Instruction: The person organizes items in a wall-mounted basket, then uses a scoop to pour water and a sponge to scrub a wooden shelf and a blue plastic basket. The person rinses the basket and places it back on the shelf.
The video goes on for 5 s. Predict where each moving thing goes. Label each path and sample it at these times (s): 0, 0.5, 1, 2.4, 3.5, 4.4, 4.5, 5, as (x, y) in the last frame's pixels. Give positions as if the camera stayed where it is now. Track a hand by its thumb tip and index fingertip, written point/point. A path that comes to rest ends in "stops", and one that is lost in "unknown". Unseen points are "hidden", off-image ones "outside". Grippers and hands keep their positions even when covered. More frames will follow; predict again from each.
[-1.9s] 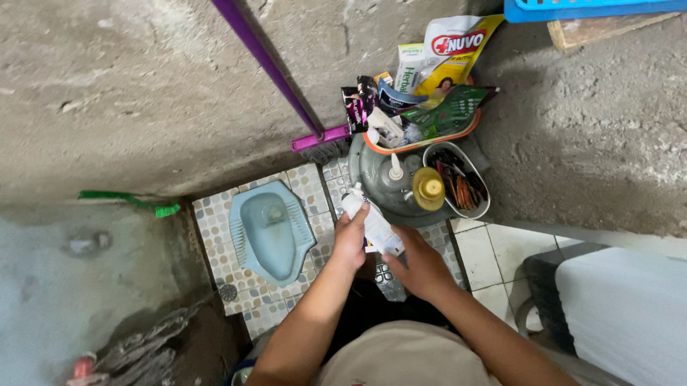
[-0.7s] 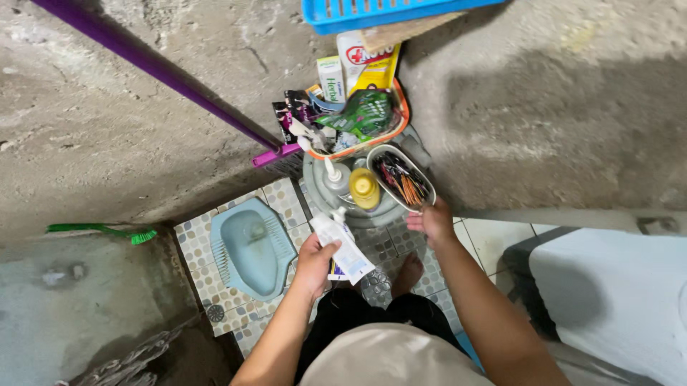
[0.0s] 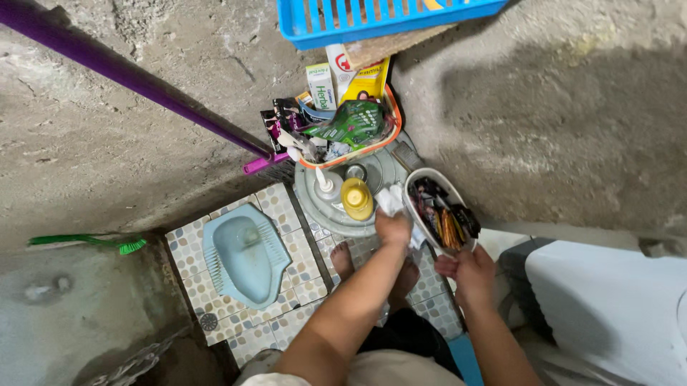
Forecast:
white toothpaste tubes: (393, 204) (388, 197) (381, 187) stops
white oval basket of sachets: (442, 213) (412, 201) (414, 223) (387, 218) (388, 210) (387, 211) (388, 211) (377, 207)
yellow-capped bottle: (356, 199) (356, 199) (354, 200) (294, 213) (318, 219) (328, 218) (329, 217) (318, 214)
left hand: (399, 211)/(386, 204) (391, 214)/(388, 213) (376, 213)/(340, 188) (320, 217)/(288, 211) (348, 219)/(308, 219) (355, 219)/(321, 214) (357, 219)/(322, 215) (341, 239)/(301, 230)
right hand: (461, 252)/(454, 245) (438, 232)/(431, 227) (437, 258)/(429, 253) (416, 236)/(417, 234) (430, 220)/(435, 207) (423, 216)/(428, 209) (425, 214)/(423, 213) (433, 223)/(441, 216)

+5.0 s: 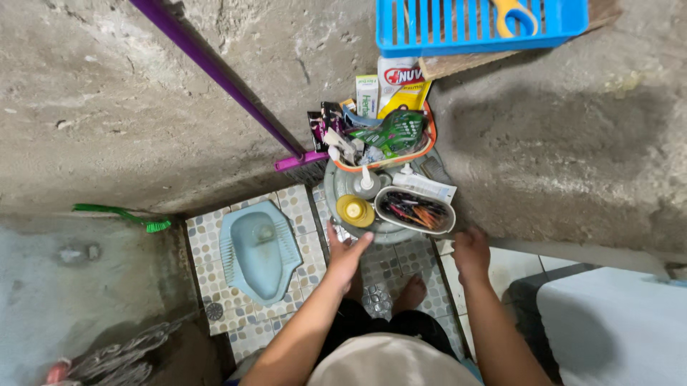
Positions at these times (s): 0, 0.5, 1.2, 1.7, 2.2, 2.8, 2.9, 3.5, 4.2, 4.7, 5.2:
orange tube with green cap: hidden outside (505, 82) (404, 195) (400, 199) stops
bunch of toothbrushes: hidden outside outside outside outside outside outside outside (519, 121) (411, 175) (403, 96)
yellow-handled scissors: (513, 15) (513, 15) (513, 15) (513, 15) (513, 15) (513, 15) (513, 15) (473, 2) (481, 170) hidden hidden
blue plastic rack basket: (480, 24) (480, 24) (480, 24) (480, 24) (480, 24) (480, 24) (480, 24) outside (259, 100) (270, 199) (269, 208)
left hand: (368, 236)/(328, 223) (332, 103)/(318, 71) (353, 22)/(350, 4) (356, 72)/(366, 64) outside (380, 1)/outside (380, 1)/outside outside (227, 156)/(238, 120) (244, 242)/(251, 212) (245, 247)/(251, 219)
right hand: (459, 233)/(467, 227) (518, 73)/(530, 52) (532, 107)/(525, 84) (420, 203)/(415, 192) (474, 169)/(481, 155) outside outside outside (484, 134)/(478, 133) (412, 183)/(419, 180) (399, 100)/(402, 90)

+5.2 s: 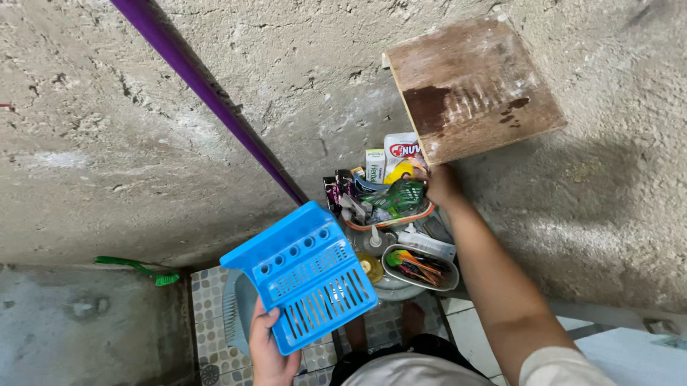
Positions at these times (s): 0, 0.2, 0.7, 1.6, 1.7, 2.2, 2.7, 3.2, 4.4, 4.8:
bunch of toothbrushes: (418, 167) (408, 164) (406, 156) (399, 170) stops
blue plastic rack basket: (304, 276) (304, 275) (315, 268) (311, 243) (303, 242) (285, 253) (318, 163) (467, 69) (475, 68) (475, 68)
left hand: (274, 311)/(277, 282) (274, 309)/(277, 280) (284, 305)/(287, 279) (283, 280)/(284, 264) (277, 279)/(279, 264) (262, 291)/(267, 275) (289, 212)/(293, 185) (425, 99)/(394, 88) (356, 219)/(357, 228) (362, 216)/(363, 214)
right hand: (414, 171)/(415, 161) (405, 174)/(409, 169) (402, 169)/(408, 170) (428, 149)/(428, 150) (426, 146)/(427, 148) (387, 167)/(389, 154) (439, 160)/(437, 158) (478, 241)/(472, 231) (426, 221)/(427, 204) (434, 223)/(437, 203)

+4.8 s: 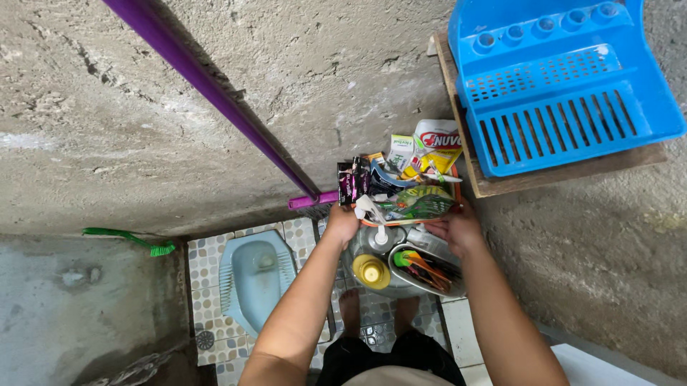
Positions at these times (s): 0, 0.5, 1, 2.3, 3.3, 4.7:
orange basket of toiletry packets: (403, 194) (383, 194) (332, 220) outside outside hidden
left hand: (365, 206)/(366, 204) (342, 208)/(343, 197) (285, 261)/(290, 246) outside outside (368, 377)/(365, 358)
right hand: (441, 216)/(445, 195) (433, 201)/(434, 183) (398, 220)/(393, 196) outside outside (458, 300)/(486, 262)

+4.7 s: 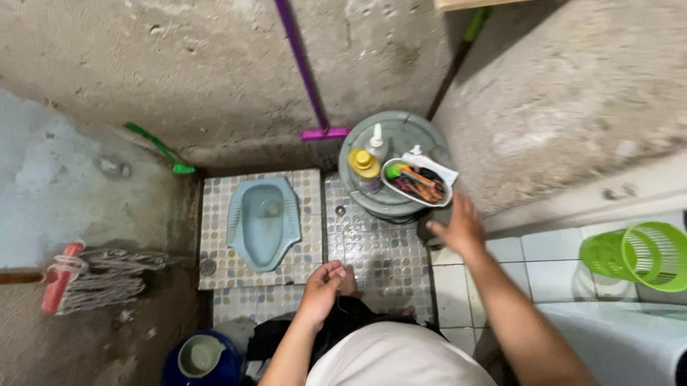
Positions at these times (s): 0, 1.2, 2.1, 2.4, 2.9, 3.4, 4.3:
white oval basket of sachets: (418, 182) (416, 123) hidden hidden hidden hidden (390, 116)
pale green water scoop: (201, 355) (201, 355) (201, 355) (201, 355) (208, 345) (236, 380) (229, 340)
left hand: (341, 274)/(341, 265) (344, 204)/(340, 199) (267, 309)/(259, 311) (254, 341)/(253, 344) outside (320, 376)/(337, 376) (241, 335)/(250, 320)
right hand: (431, 226)/(458, 191) (443, 149)/(438, 148) (314, 150)/(319, 152) (233, 255)/(237, 252) (213, 344)/(225, 346) (241, 358)/(237, 360) (244, 343)/(240, 340)

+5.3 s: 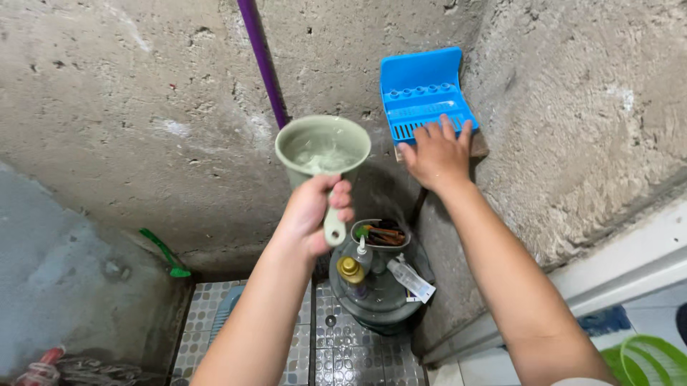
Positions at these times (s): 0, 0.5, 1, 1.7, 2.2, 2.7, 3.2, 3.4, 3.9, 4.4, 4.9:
blue plastic rack basket: (426, 96) (426, 96) (425, 107) (411, 127) (394, 105) (404, 121) (362, 164) (373, 200) (409, 308) (411, 286) (408, 278)
pale green water scoop: (323, 153) (344, 105) (325, 144) (286, 210) (294, 203) (291, 197) (285, 212) (273, 237) (283, 291) (301, 297) (305, 290)
left hand: (337, 176)/(335, 181) (393, 101)/(400, 100) (329, 138)/(334, 146) (291, 216)/(296, 218) (301, 215)/(305, 214) (301, 213)/(308, 212) (281, 241)/(293, 240) (264, 279)/(280, 276) (277, 347)/(290, 341) (296, 358)/(307, 352) (300, 352)/(311, 347)
right hand: (404, 150)/(419, 133) (387, 153)/(391, 107) (404, 144)/(401, 141) (423, 142)/(429, 137) (426, 121)/(428, 116) (420, 142)/(424, 141) (423, 184)/(416, 180) (439, 255)/(429, 247) (425, 364)/(416, 356) (412, 335)/(413, 330) (396, 326)/(404, 312)

